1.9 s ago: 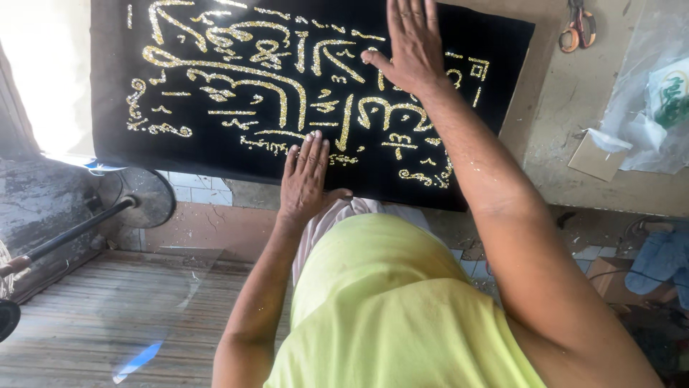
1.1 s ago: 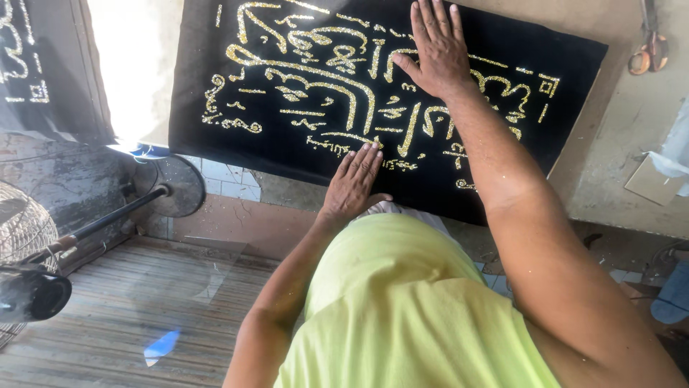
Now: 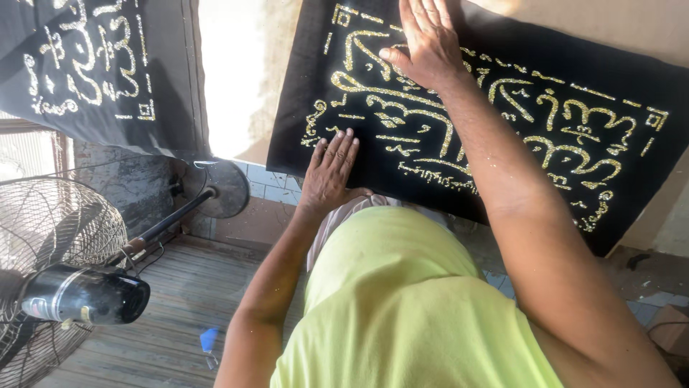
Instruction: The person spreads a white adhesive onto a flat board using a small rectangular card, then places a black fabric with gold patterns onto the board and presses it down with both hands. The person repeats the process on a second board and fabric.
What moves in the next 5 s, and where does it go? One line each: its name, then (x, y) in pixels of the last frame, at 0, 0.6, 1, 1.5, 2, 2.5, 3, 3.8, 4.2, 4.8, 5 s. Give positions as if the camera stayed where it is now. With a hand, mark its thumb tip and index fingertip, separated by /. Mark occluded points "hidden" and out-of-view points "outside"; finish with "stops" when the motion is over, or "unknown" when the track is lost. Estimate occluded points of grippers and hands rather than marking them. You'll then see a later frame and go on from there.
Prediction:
left hand: (373, 193)/(354, 138) (341, 165)/(305, 123) (325, 155)/(283, 118) (344, 109)/(307, 76) (385, 19)/outside (375, 23)/outside (375, 22)/outside (318, 133)/(277, 90) (318, 138)/(276, 102) (319, 143)/(272, 103) (313, 143)/(271, 100)
right hand: (385, 53)/outside (345, 43)/outside (301, 37)/outside (415, 64)/(459, 15) (633, 91)/outside (640, 95)/outside (634, 99)/outside (596, 68)/(656, 50) (313, 27)/outside (288, 24)/outside (278, 100)/(286, 48)

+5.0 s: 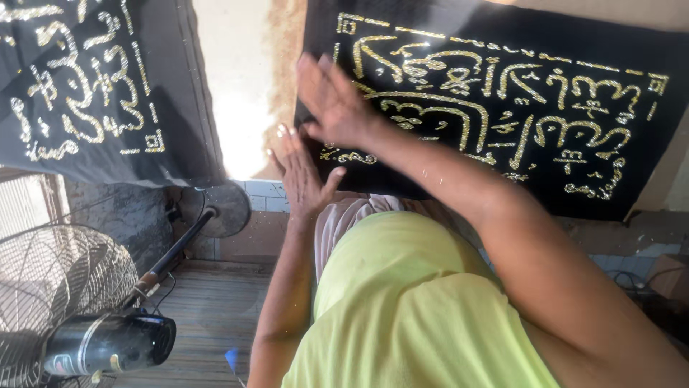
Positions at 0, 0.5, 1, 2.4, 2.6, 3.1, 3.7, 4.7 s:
black fabric panel with gold calligraphy: (490, 108) (490, 108) (490, 108) (490, 108) (490, 108) (512, 114) (477, 112) (477, 112)
left hand: (342, 168)/(293, 130) (343, 166)/(303, 127) (346, 154)/(298, 125) (402, 92)/(357, 35) (387, 162)/(341, 118) (478, 192)/(457, 141) (496, 217)/(490, 165) (548, 207)/(573, 187)
right hand: (298, 128)/(301, 76) (366, 99)/(388, 43) (639, 80)/outside (615, 91)/(672, 74) (616, 104)/(674, 81) (575, 122)/(620, 93) (544, 208)/(560, 179) (582, 207)/(590, 192)

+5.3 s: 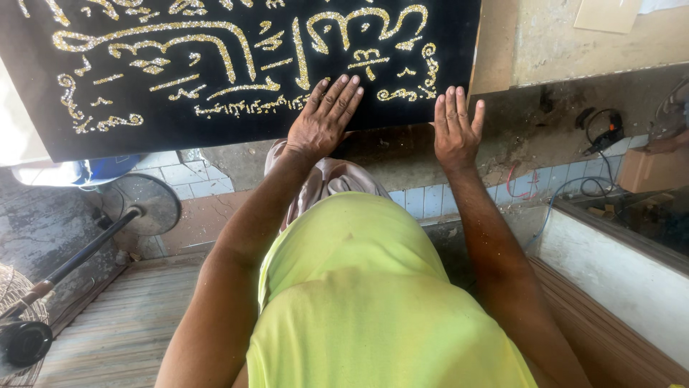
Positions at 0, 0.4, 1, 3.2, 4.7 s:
left hand: (358, 135)/(361, 87) (359, 134)/(363, 87) (213, 129)/(147, 101) unknown
right hand: (437, 113)/(442, 95) (420, 121)/(439, 95) (402, 130)/(423, 98) (428, 36)/(479, 16) (341, 140)/(358, 103)

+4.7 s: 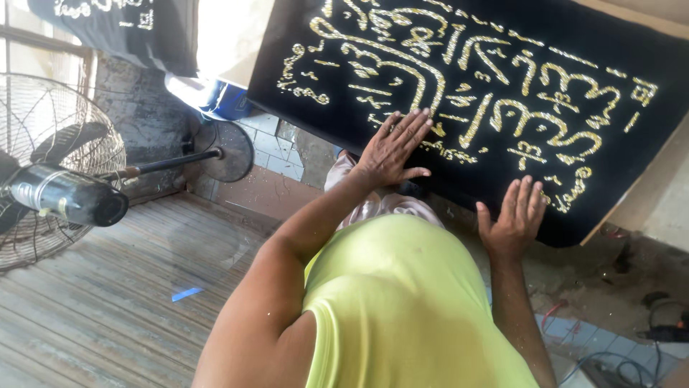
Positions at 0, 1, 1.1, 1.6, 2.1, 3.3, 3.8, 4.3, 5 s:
black fabric panel with gold calligraphy: (452, 81) (488, 83) stops
left hand: (429, 169)/(422, 113) (308, 103)/(280, 65) (309, 103)/(282, 65) (316, 92)/(283, 60) (469, 179)/(468, 120) (494, 191)/(509, 148) (495, 183)/(514, 151) (503, 203)/(528, 162) (497, 199)/(527, 166)
right hand: (482, 201)/(517, 181) outside outside (516, 62)/(566, 36) (681, 94)/outside (514, 210)/(542, 178) (514, 206)/(541, 182) (518, 210)/(548, 179) (527, 204)/(546, 183)

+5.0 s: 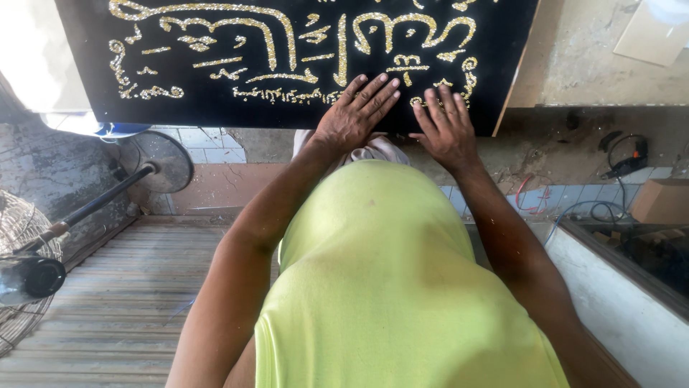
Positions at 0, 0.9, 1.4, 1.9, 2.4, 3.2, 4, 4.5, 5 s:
black fabric panel with gold calligraphy: (307, 16) (307, 16) (307, 16) (307, 16) (307, 16) (307, 16) (307, 16) (307, 16) (319, 37)
left hand: (385, 136)/(398, 93) (318, 133)/(311, 81) (323, 141)/(315, 86) (228, 108)/(178, 57) (207, 61)/(156, 19) outside outside (171, 47)/(115, 18) (244, 132)/(241, 144)
right hand: (415, 130)/(424, 103) (385, 142)/(405, 98) (348, 139)/(371, 83) (329, 129)/(345, 76) (338, 125)/(362, 77) outside (516, 16)/(572, 10) (488, 149)/(529, 158) (505, 160)/(513, 153)

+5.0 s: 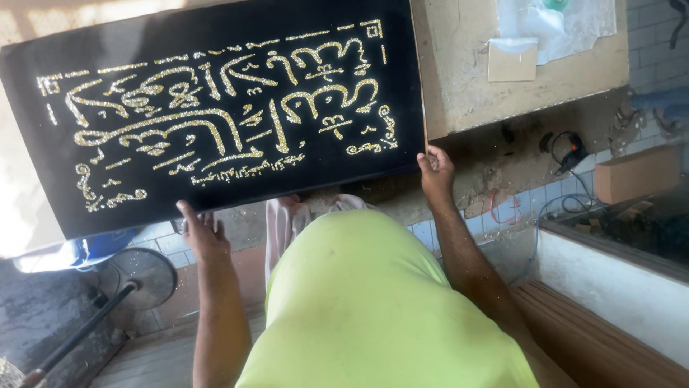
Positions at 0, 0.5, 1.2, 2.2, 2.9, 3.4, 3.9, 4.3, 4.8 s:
black fabric panel with gold calligraphy: (226, 108) (240, 110) (135, 31) outside outside outside outside hidden hidden
plain light brown board: hidden hidden (284, 146) (284, 146) (284, 146) (222, 37) (218, 44) (228, 56) (230, 64)
small rectangular glue card: (512, 60) (512, 60) (512, 60) (512, 60) (512, 60) (512, 60) (494, 37) (584, 7) (534, 11)
left hand: (180, 204)/(188, 216) (245, 205)/(245, 194) (118, 143)/(123, 137) outside outside outside outside outside (237, 3)/outside
right hand: (420, 154)/(425, 147) (444, 168)/(447, 157) (420, 101)/(412, 80) (342, 111)/(358, 99) (317, 95)/(336, 83) (422, 81)/(455, 81) (486, 37)/(523, 44) (589, 4)/outside (549, 13)/outside

